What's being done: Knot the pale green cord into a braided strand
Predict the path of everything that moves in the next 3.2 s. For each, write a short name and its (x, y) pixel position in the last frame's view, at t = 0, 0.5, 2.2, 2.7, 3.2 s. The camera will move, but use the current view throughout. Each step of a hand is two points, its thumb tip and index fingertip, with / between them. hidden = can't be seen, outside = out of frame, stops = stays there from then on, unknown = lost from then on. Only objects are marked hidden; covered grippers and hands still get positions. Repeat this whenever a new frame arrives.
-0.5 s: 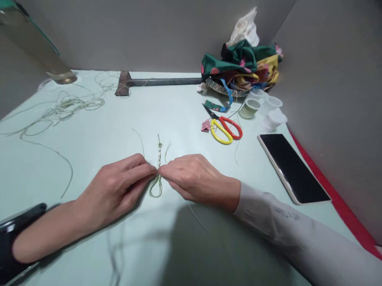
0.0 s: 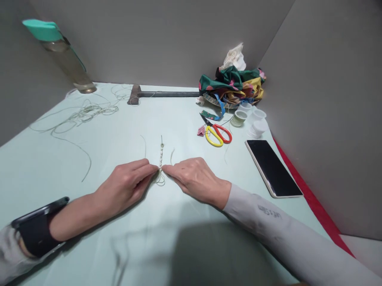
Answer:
left hand: (157, 171)/(157, 176) (157, 179)/(153, 180) unknown
right hand: (172, 171)/(168, 177) (181, 180)/(171, 181) (207, 191)/(189, 186) (210, 169)/(200, 173) (174, 194)/(172, 194)

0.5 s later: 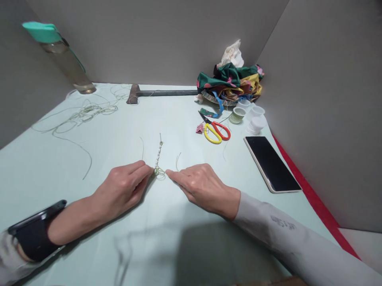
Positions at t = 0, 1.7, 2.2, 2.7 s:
right hand: (180, 177)/(170, 179) (206, 187)/(188, 183) (208, 166)/(199, 170) (173, 191)/(171, 191)

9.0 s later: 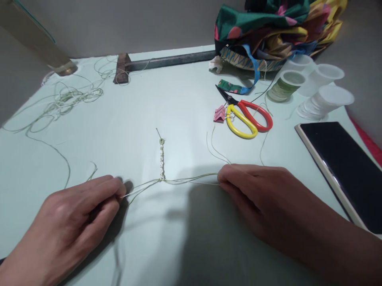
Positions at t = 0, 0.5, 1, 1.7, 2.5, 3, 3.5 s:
right hand: (230, 186)/(239, 208) (224, 197)/(234, 221) (221, 194)/(204, 211) (189, 178)/(177, 187) (183, 171)/(189, 187) (181, 174)/(183, 186) (184, 178)/(183, 189)

